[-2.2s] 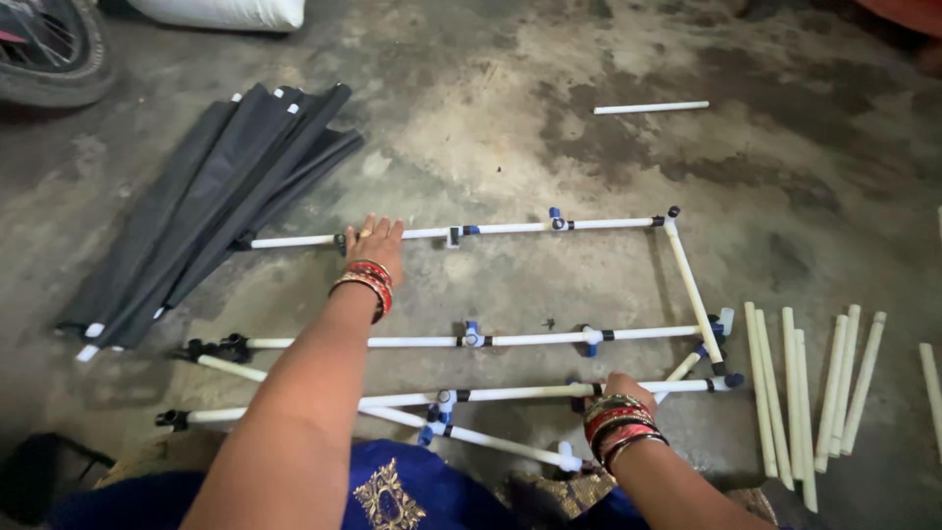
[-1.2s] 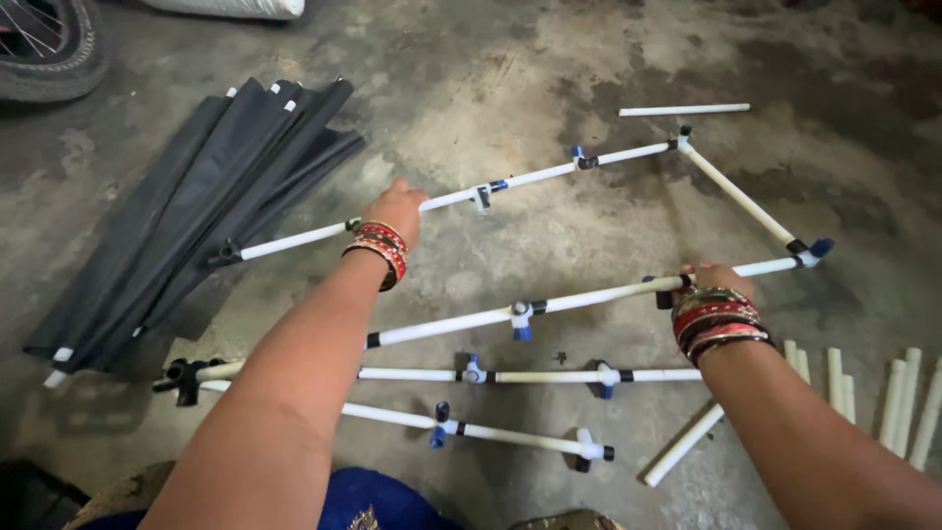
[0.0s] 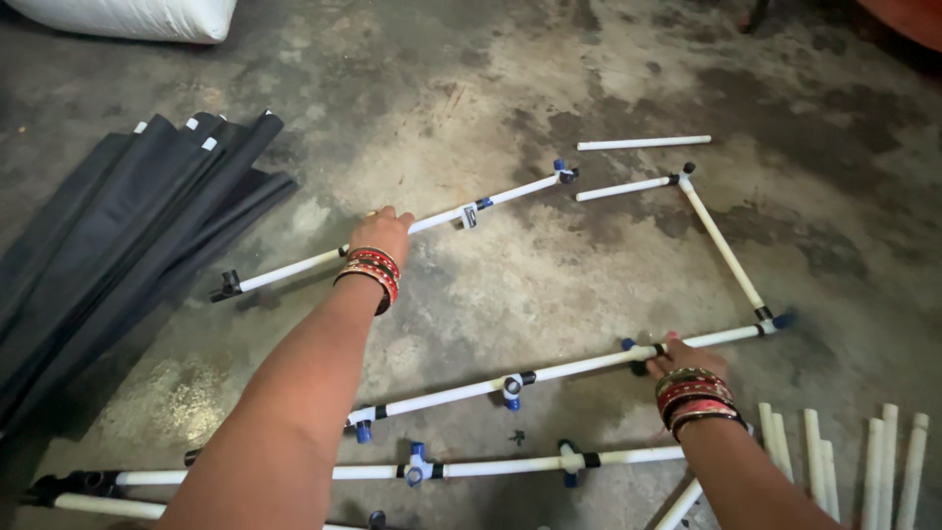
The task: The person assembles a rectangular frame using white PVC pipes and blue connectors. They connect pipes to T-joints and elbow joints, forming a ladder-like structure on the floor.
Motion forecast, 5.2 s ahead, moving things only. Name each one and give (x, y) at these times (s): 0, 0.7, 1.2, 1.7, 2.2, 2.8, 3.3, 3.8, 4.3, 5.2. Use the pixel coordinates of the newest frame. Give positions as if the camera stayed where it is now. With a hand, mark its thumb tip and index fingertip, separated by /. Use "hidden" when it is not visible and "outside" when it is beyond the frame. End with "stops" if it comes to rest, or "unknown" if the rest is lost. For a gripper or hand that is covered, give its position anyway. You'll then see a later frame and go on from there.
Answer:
white pipe rail with connectors: (343, 252) (347, 251) (336, 254) (286, 228) (295, 238) (301, 252) (298, 234) (290, 227) (300, 238) (287, 271)
long white pipe rail with connectors: (511, 383) (469, 391) stops
white pipe with corner connector: (723, 246) (703, 280) (703, 280) (719, 268) (722, 275) (726, 304) (744, 338) (740, 342) (729, 340) (714, 343)
short plain white pipe: (623, 188) (619, 220) (619, 220) (618, 225) (621, 223) (630, 225) (633, 227) (625, 224) (625, 228) (621, 237)
short white pipe with blue tape: (520, 191) (512, 191) (524, 187) (503, 223) (511, 227) (522, 236) (517, 231) (509, 225) (511, 235) (470, 256)
blue and white pipe connector: (564, 174) (559, 171) (566, 170) (550, 221) (560, 224) (566, 233) (564, 229) (553, 224) (558, 235) (557, 247)
blue and white pipe connector: (468, 215) (461, 214) hidden hidden hidden (434, 232) (429, 224) (419, 218) (426, 230) (423, 253)
left hand: (398, 230)/(405, 226) (418, 232)/(422, 201) (498, 213)/(499, 190) (458, 225)/(473, 220) (467, 233)/(482, 227) (496, 244)/(513, 227) (486, 238)/(506, 225) (478, 234)/(498, 219) (500, 246)/(513, 228) (551, 256)/(556, 243)
right hand: (675, 332)/(665, 345) (691, 336)/(725, 339) (666, 254)/(671, 214) (613, 232)/(613, 217) (617, 226)/(615, 218) (694, 239)/(704, 219) (705, 249)/(724, 225) (700, 246)/(713, 224) (684, 225)/(688, 225) (664, 229)/(675, 229)

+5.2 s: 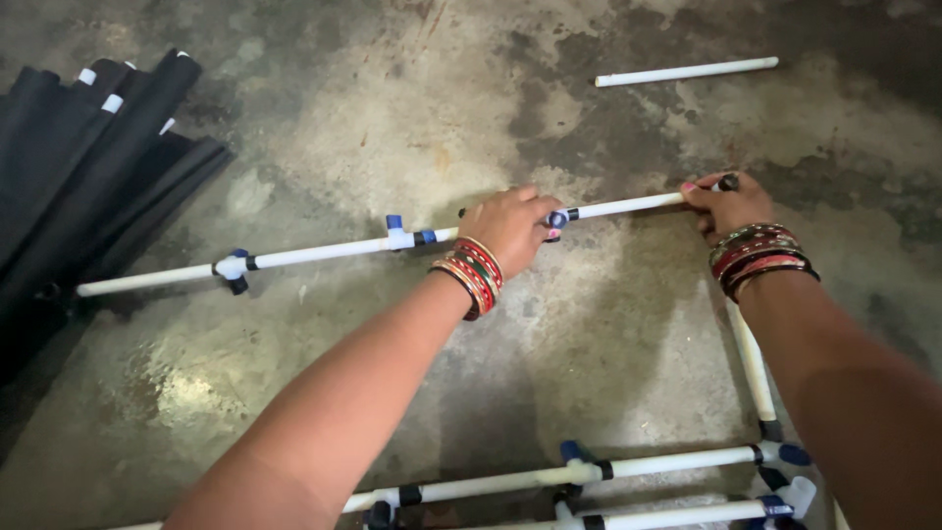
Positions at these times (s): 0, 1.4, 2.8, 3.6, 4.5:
white pipe rail with connectors: (231, 266) (225, 281) (245, 369) (192, 436) outside
white pipe with corner connector: (740, 324) (721, 321) hidden (771, 356) (771, 356)
short plain white pipe: (633, 205) (617, 215) (870, 344) outside (877, 479)
short white pipe with blue tape: (453, 234) (458, 233) (674, 305) outside (728, 449)
blue and white pipe connector: (556, 219) (546, 217) outside outside outside
blue and white pipe connector: (397, 234) (386, 242) hidden (882, 257) (567, 464)
left hand: (549, 231)/(555, 214) (564, 229)/(548, 195) (638, 383)/(693, 267) (482, 346)/(477, 362) (602, 528)/(570, 427)
right hand: (683, 190)/(697, 189) (674, 197)/(677, 199) (840, 306)/(816, 323) outside (904, 426)/(854, 434)

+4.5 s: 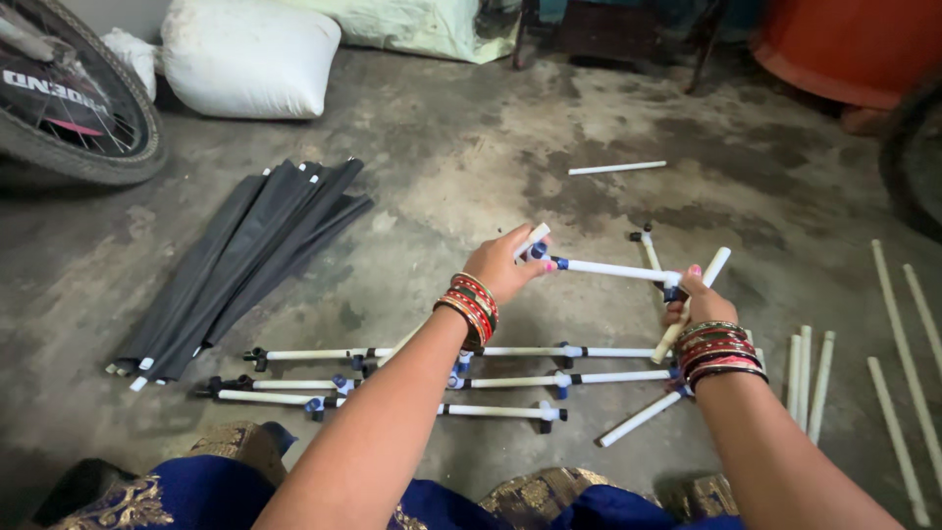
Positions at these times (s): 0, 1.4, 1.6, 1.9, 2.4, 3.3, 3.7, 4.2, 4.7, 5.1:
white pipe rail with connectors: (409, 342) (484, 242) (482, 247) (484, 250) (480, 300) (452, 370) (453, 370) (459, 377) (533, 267) (526, 258)
short plain white pipe: (692, 303) (646, 331) (640, 331) (646, 326) (639, 294) (661, 309) (660, 351) (620, 304) (630, 297) (622, 294)
short white pipe with blue tape: (609, 269) (562, 250) (555, 248) (548, 240) (550, 254) (602, 256) (609, 316) (588, 304) (560, 289) (560, 289)
blue and white pipe connector: (671, 284) (621, 315) (615, 317) (589, 345) stops
blue and white pipe connector: (539, 253) (500, 257) (497, 261) (499, 263) (514, 275) (522, 276) (523, 283) (537, 289) (548, 282) (542, 270)
left hand: (552, 268)/(540, 247) (507, 252)/(499, 263) (504, 258)/(498, 266) (506, 259)/(498, 268) (522, 261)/(511, 285) (526, 265)/(528, 278) (529, 277)/(527, 287) (543, 289)/(539, 294) (555, 283)/(549, 283) (549, 270)/(539, 272)
right hand: (690, 268)/(677, 282) (637, 310)/(632, 310) (630, 315)/(624, 314) (633, 306)/(627, 309) (633, 267)/(629, 264) (663, 278)/(654, 271) (655, 330)/(654, 331) (637, 297)/(631, 294) (646, 288)/(639, 283) (635, 281)/(628, 279)

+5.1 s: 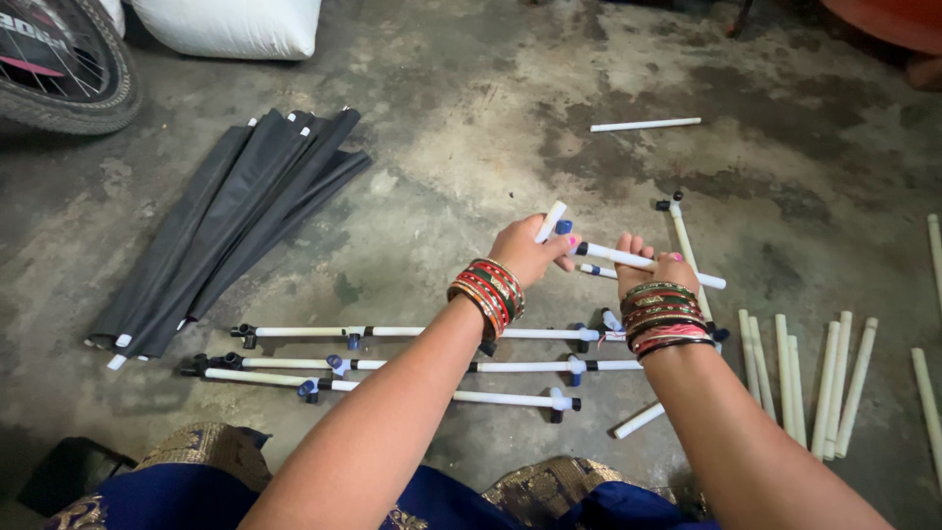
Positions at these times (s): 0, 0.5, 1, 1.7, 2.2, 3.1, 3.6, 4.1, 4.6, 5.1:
white pipe rail with connectors: (551, 222) (565, 218) (545, 211) (549, 209) (542, 202) (551, 212) (554, 209) (553, 208) (569, 213) (568, 216)
short plain white pipe: (653, 265) (665, 263) (651, 228) (653, 238) (672, 239) (656, 234) (652, 233) (683, 235) (644, 229) (691, 265)
blue and white pipe connector: (568, 237) (580, 233) (560, 226) (565, 224) (561, 212) (569, 225) (567, 224) (566, 220) (585, 225) (647, 252)
left hand: (576, 238)/(565, 239) (592, 239)/(572, 238) (570, 235)/(559, 215) (576, 235)/(563, 215) (570, 218)/(553, 214) (578, 237)/(562, 229) (576, 235)/(561, 217) (577, 230)/(561, 215) (597, 234)/(584, 227) (589, 240)/(576, 230)
right hand: (669, 252)/(662, 249) (665, 247)/(650, 243) (634, 226)/(628, 212) (636, 219)/(629, 233) (670, 225)/(667, 225) (640, 218)/(636, 229) (647, 208)/(633, 224) (676, 219)/(669, 221) (626, 228)/(622, 227) (666, 252)/(664, 271)

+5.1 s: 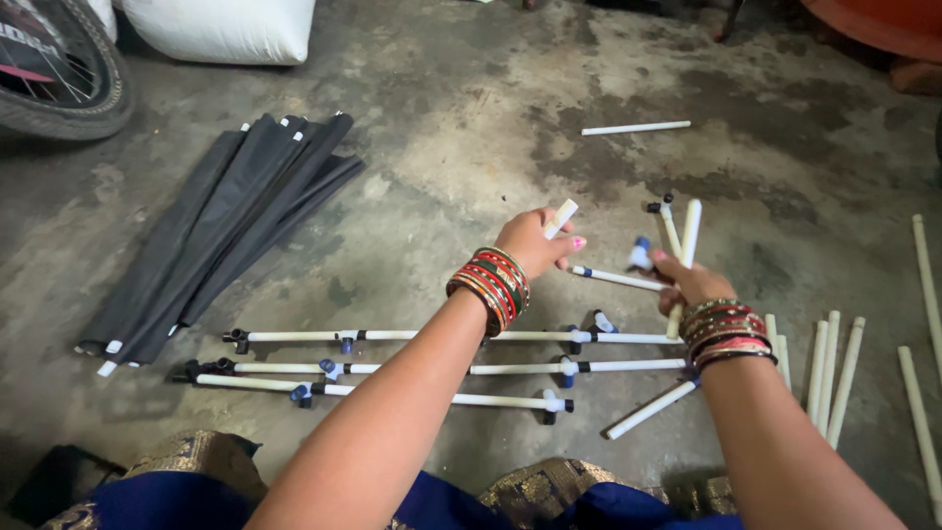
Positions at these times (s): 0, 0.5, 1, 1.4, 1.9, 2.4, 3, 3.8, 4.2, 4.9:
white pipe rail with connectors: (559, 219) (439, 322) (440, 328) (446, 315) (434, 289) (414, 264) (435, 286) (431, 283) (423, 245) (423, 269)
short plain white pipe: (684, 265) (680, 292) (667, 284) (694, 307) stops
short white pipe with blue tape: (627, 280) (627, 280) (627, 280) (612, 204) outside (641, 245) hidden hidden hidden (940, 483)
blue and white pipe connector: (640, 255) (641, 320) (631, 336) stops
left hand: (582, 243)/(568, 233) (561, 277)/(545, 263) (559, 275)/(545, 259) (562, 243)/(556, 246) (553, 248)/(561, 234) (560, 207)/(572, 182) (601, 215)/(619, 184) (614, 249)/(636, 225) (611, 255)/(625, 240) (611, 223)/(627, 196)
right hand: (660, 253)/(658, 273) (652, 323)/(656, 325) (668, 318)/(690, 310) (629, 306)/(626, 287) (634, 246)/(632, 229) (651, 225)/(621, 196) (699, 234)/(676, 210) (702, 250)/(693, 233) (705, 255)/(693, 253) (702, 229)/(689, 226)

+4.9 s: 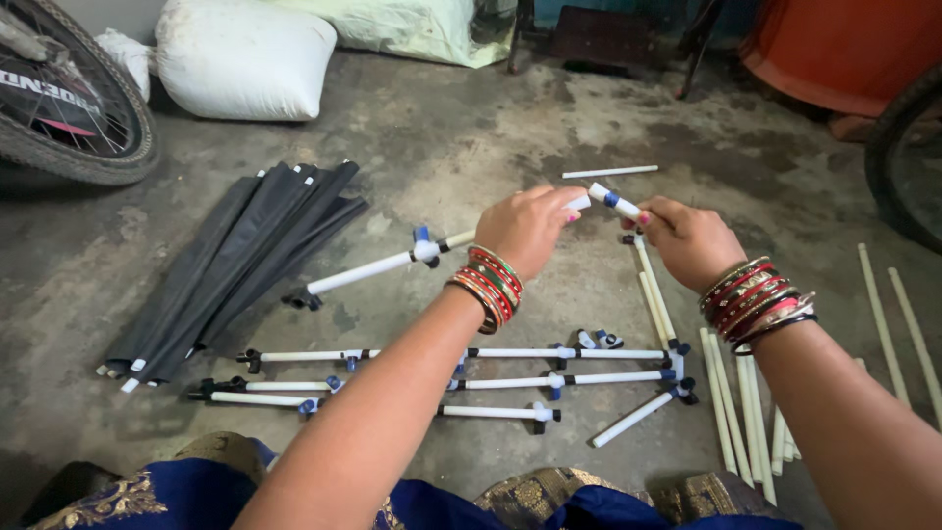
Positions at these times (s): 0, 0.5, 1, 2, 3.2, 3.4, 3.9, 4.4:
white pipe rail with connectors: (425, 250) (430, 269) (437, 302) (434, 312) (431, 317) (436, 314) (437, 309) (445, 306)
short white pipe with blue tape: (633, 212) (627, 270) (607, 310) (590, 324) (601, 283) (603, 282) (600, 267) (601, 267)
blue and white pipe connector: (584, 339) (584, 339) (584, 339) (585, 337) (568, 270) (564, 269) stops
left hand: (570, 212)/(581, 192) (560, 227)/(573, 207) (551, 295)/(561, 287) (547, 295)/(555, 285) (543, 276)/(547, 270) (547, 275)/(548, 272) (555, 268)/(544, 266) (536, 277)/(536, 271)
right hand: (641, 219)/(633, 219) (631, 276)/(629, 281) (593, 326)/(603, 326) (583, 342)/(593, 326) (584, 266)/(582, 267) (582, 270)/(584, 267) (569, 261)/(570, 264) (570, 254)/(572, 265)

